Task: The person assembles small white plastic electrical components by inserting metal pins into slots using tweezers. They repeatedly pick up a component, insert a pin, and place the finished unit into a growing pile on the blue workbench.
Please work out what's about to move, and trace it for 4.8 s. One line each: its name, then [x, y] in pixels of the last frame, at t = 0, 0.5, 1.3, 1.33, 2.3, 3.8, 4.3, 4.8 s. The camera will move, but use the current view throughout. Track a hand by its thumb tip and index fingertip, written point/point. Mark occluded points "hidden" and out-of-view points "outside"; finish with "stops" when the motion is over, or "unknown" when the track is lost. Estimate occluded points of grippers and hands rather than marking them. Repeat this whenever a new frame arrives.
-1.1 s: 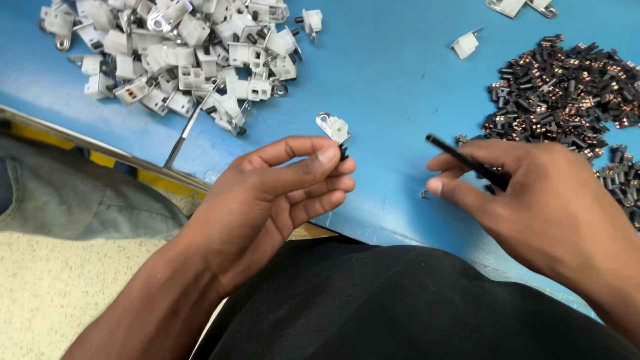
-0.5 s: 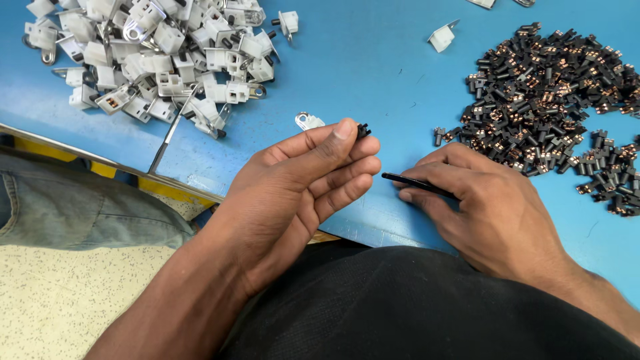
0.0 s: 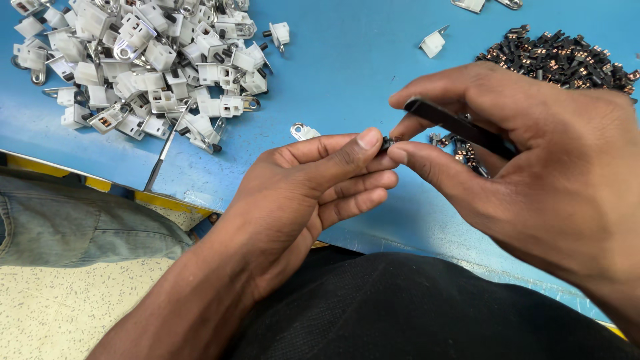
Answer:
black tweezers: [462, 127] [482, 113] [502, 81] [511, 77] [536, 57] [427, 58] [576, 221] [529, 177]
white plastic housing with metal tab: [304, 132] [304, 132] [339, 141] [346, 140] [437, 123] [292, 94] stops
white plastic housing with metal tab: [432, 43] [432, 43] [432, 43] [432, 43] [432, 43] [394, 85] [415, 129] [480, 158]
black pin with copper contacts: [386, 144] [388, 133] [389, 127] [390, 121] [452, 114] hidden hidden hidden
bunch of black and copper pins: hidden hidden hidden hidden hidden hidden [482, 127] [484, 111]
left hand: [367, 138]/[382, 156] [369, 135]/[385, 146] [361, 148]/[352, 132] [372, 145]/[363, 131] [475, 149]/[449, 128] [364, 140]/[355, 82] [453, 145]/[439, 123] [503, 185]/[490, 157]
right hand: [402, 152]/[411, 96] [395, 139]/[395, 104] [402, 124]/[412, 118] [408, 115]/[419, 111] [596, 10]/[502, 9] [401, 99]/[415, 98] [590, 240]/[599, 231] [532, 199]/[545, 192]

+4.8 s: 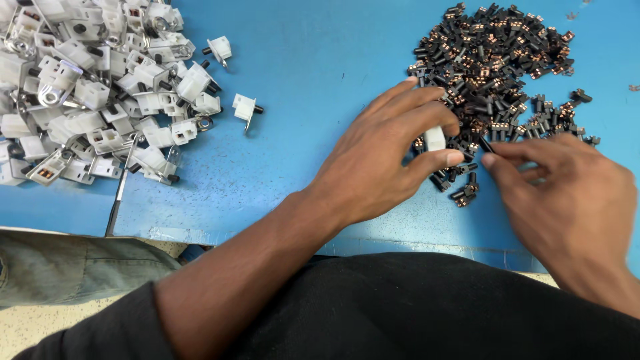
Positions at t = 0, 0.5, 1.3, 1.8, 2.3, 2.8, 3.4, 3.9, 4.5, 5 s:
black tweezers: [487, 146] [505, 148] [533, 152] [497, 155] [524, 147] [531, 150] [524, 142] [435, 123] [428, 88] [273, 34]
white plastic housing with metal tab: [435, 139] [390, 113] [380, 150] [373, 201] [324, 158] [373, 158] [355, 152] [317, 131] [308, 131] [314, 123]
black pin with copper contacts: hidden hidden hidden hidden [478, 150] [478, 150] [469, 144] [422, 139] [305, 127] hidden
bunch of black and copper pins: [432, 92] [390, 86] [380, 108] [367, 104] stops
left hand: [461, 160]/[446, 135] [417, 125]/[395, 103] [415, 171]/[394, 155] [413, 203]/[390, 181] [327, 179]/[339, 154] [387, 177]/[386, 158] [367, 169]/[365, 158] [328, 150]/[335, 148] [317, 147]/[319, 138] [324, 136]/[323, 129]
right hand: [494, 167]/[504, 158] [415, 106]/[421, 92] [541, 175]/[552, 161] [468, 172]/[463, 154] [473, 163]/[473, 138] [474, 159]/[475, 128] [477, 153]/[480, 147] [345, 104]/[362, 104] [421, 43]/[402, 35] [210, 3]/[231, 34]

